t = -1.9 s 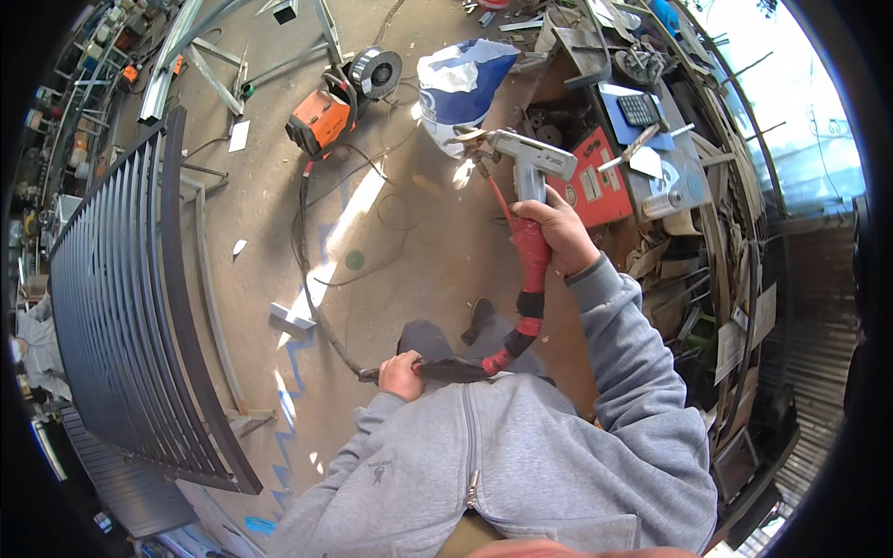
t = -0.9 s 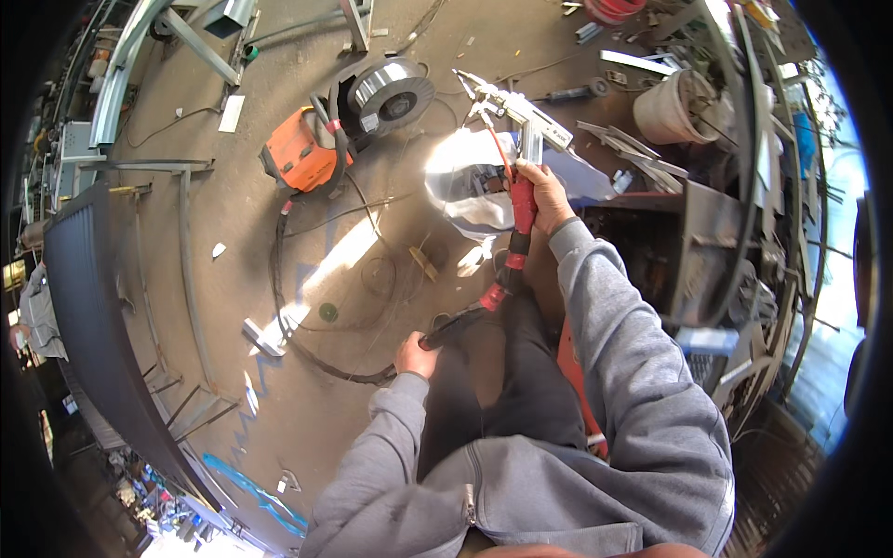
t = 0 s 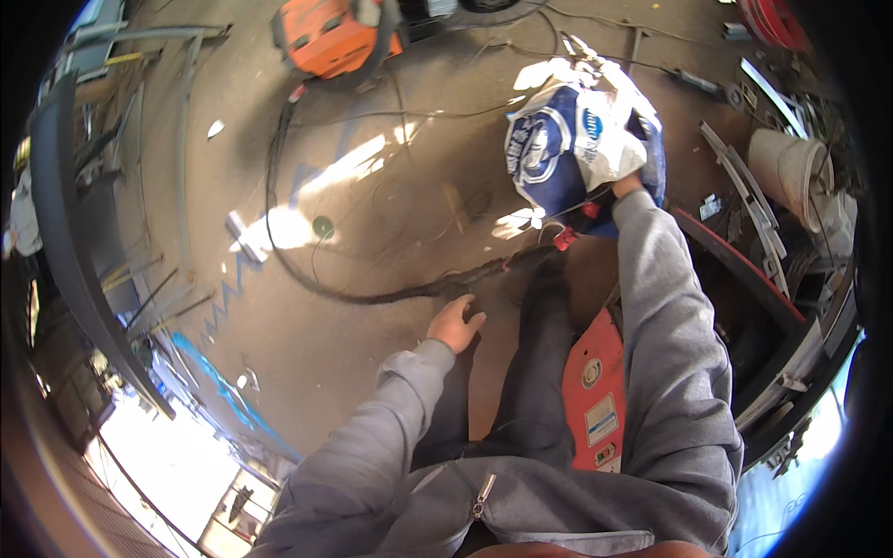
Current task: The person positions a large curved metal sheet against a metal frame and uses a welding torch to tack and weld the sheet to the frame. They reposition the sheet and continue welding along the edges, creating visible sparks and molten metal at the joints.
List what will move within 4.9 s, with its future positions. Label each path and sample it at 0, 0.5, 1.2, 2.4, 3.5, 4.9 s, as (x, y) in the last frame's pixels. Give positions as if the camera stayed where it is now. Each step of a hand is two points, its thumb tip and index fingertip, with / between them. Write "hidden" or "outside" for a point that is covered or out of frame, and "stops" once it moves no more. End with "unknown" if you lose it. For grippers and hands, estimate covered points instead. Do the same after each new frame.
silver welding torch with red grip and cable: (618, 92) (595, 97) stops
large dark louvered metal panel: (63, 251) (63, 251) (63, 251) (50, 329) hidden hidden
left hand: (482, 317)/(469, 297) (386, 429)/(380, 421) (206, 397)/(207, 390) (93, 458)/(90, 441) unknown
right hand: (627, 128)/(613, 121) (613, 205)/(609, 220) (166, 274)/(192, 260) (35, 186)/(43, 194) unknown

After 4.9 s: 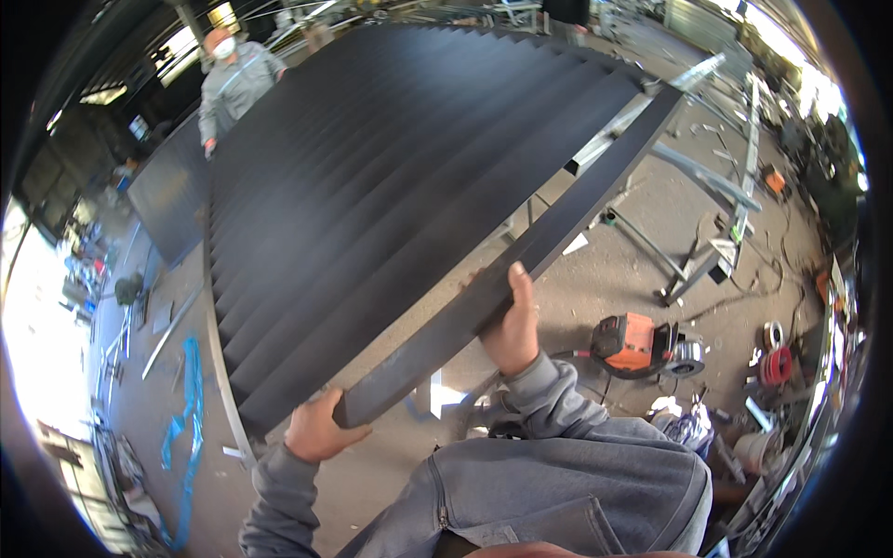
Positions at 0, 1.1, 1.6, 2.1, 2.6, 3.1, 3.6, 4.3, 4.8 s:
silver welding torch with red grip and cable: hidden hidden hidden (703, 434) (703, 434) (709, 420) (704, 416) (740, 417) (501, 479)
large dark louvered metal panel: (384, 174) (368, 237) (376, 249) (374, 223) (379, 199) (363, 236) stops
left hand: (367, 430)/(342, 403) (363, 450)/(349, 428) (362, 453)/(347, 428) (376, 430)/(363, 399) (370, 421)/(350, 395) outside outside (703, 511)/(698, 479) outside/(572, 549)
right hand: (520, 264)/(486, 269) (466, 347)/(455, 354) (459, 355)/(450, 361) (547, 458)/(544, 457) (626, 523)/(626, 527) (671, 464)/(674, 468) (675, 458)/(676, 459) (697, 501)/(712, 486) outside/(600, 520)

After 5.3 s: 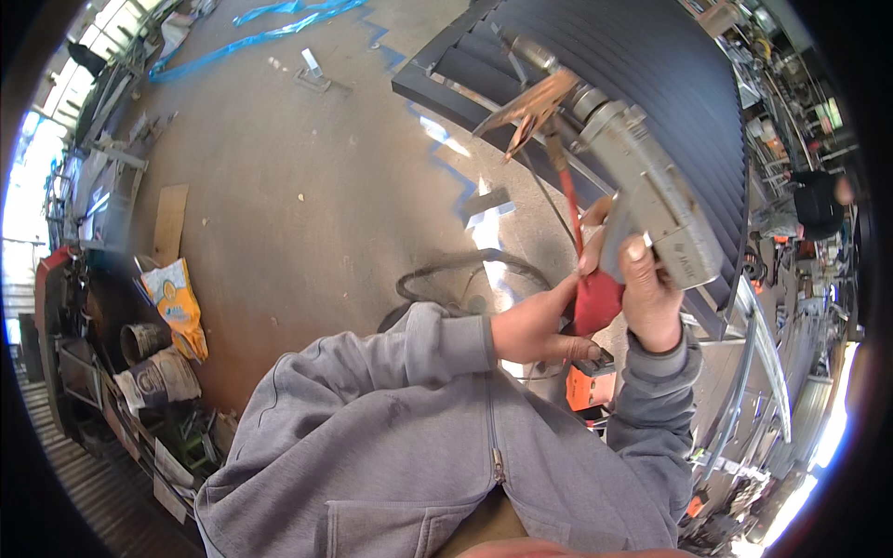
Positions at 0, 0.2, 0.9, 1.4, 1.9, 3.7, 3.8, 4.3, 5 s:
silver welding torch with red grip and cable: (642, 188) (682, 122) (533, 106) (540, 102) (540, 101) (544, 101) stops
left hand: (592, 360)/(595, 285) (587, 314)/(588, 253) (471, 76)/(492, 94) (476, 64)/(491, 88) (479, 66)/(491, 88) (482, 66)/(489, 87) stops
right hand: (634, 243)/(605, 204) (657, 129)/(632, 113) (497, 83)/(483, 65) (498, 84)/(490, 78) (494, 80)/(488, 79) (507, 92)/(493, 84) stops

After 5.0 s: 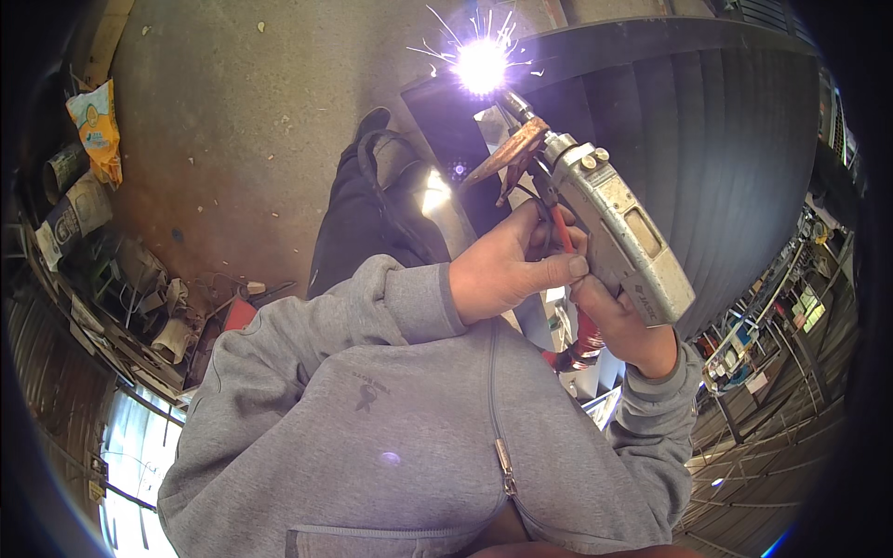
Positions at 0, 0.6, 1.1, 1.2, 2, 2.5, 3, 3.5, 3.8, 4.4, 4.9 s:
silver welding torch with red grip and cable: (615, 232) (614, 237) (614, 242) (614, 243) (613, 247) (615, 252) (615, 257) (618, 278) (619, 300) (615, 279) (617, 246)
left hand: (587, 261)/(573, 219) (586, 265)/(573, 224) (585, 270)/(573, 229) (586, 271)/(574, 228) (586, 276)/(574, 232) (586, 279)/(576, 236) (583, 287)/(576, 232) (584, 311)/(580, 252) (584, 331)/(577, 261) (583, 310)/(580, 269) (586, 281)/(579, 239)
right hand: (576, 283)/(583, 230) (574, 286)/(581, 236) (579, 289)/(575, 244) (579, 290)/(574, 245) (579, 292)/(574, 247) (583, 292)/(582, 246) (581, 303)/(585, 243) (578, 324)/(583, 263) (575, 341)/(590, 283) (593, 330)/(598, 255) (587, 301)/(596, 225)

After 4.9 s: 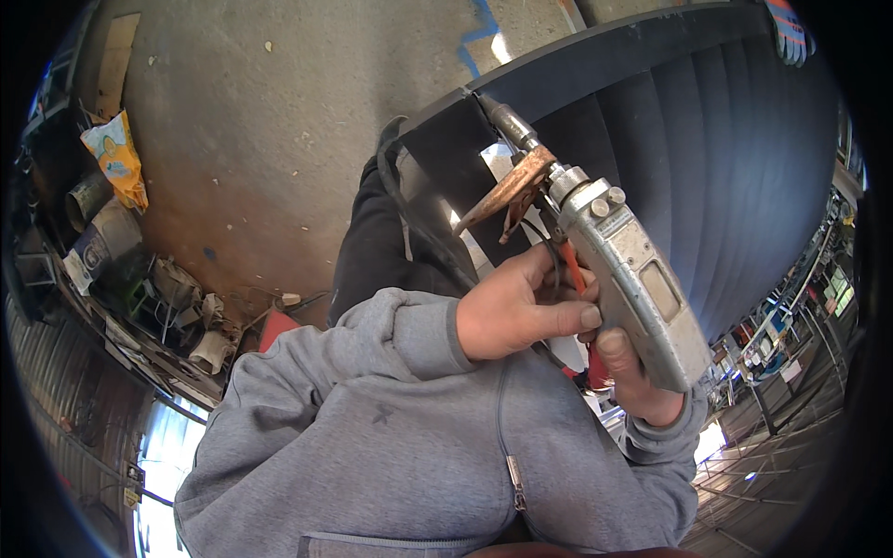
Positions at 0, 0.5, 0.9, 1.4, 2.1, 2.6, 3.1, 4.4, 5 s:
silver welding torch with red grip and cable: (631, 276) (654, 284) (697, 331) (686, 341) (664, 326) (637, 294) (634, 289) stops
left hand: (596, 316)/(595, 264) (563, 324)/(562, 253) (482, 122)/(453, 74) (416, 52)/(395, 45) (375, 152)/(386, 151) (425, 260)/(433, 247) (429, 268)/(432, 252) (412, 265)/(410, 251) (413, 262)/(411, 250)
right hand: (595, 339)/(609, 254) (622, 343)/(624, 278) (684, 382)/(669, 320) (675, 387)/(665, 329) (647, 379)/(647, 311) (599, 351)/(619, 259) (598, 346)/(615, 261) (595, 342)/(608, 265) (591, 340)/(609, 267)

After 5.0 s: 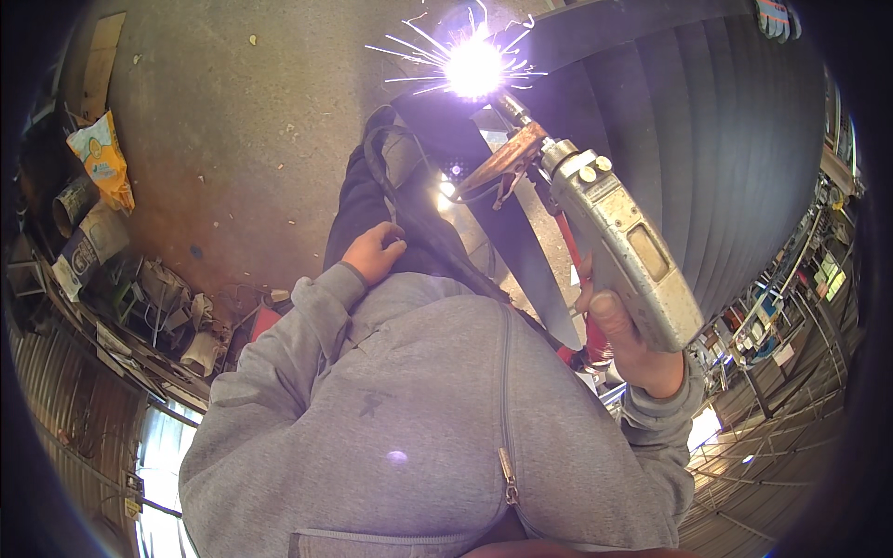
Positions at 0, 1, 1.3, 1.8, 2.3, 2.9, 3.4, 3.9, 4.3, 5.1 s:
silver welding torch with red grip and cable: (624, 248) (622, 256) (621, 258) (620, 265) (603, 262) (604, 277) (622, 312) (597, 359) (597, 383) (573, 451)
left hand: (402, 246)/(399, 234) (404, 245)/(400, 234) (403, 245)/(400, 233) (403, 244)/(399, 233) (376, 238)/(374, 232) (378, 242)/(374, 236) (375, 238)/(371, 238) (371, 126)/(341, 81) outside (387, 273)/(371, 280)
right hand: (591, 300)/(603, 228) (599, 301)/(597, 245) (599, 304)/(598, 246) (597, 307)/(599, 246) (575, 311)/(589, 239) (572, 313)/(606, 234) (595, 359)/(603, 283) (578, 393)/(585, 328) (565, 409)/(563, 361) (558, 464)/(561, 434)

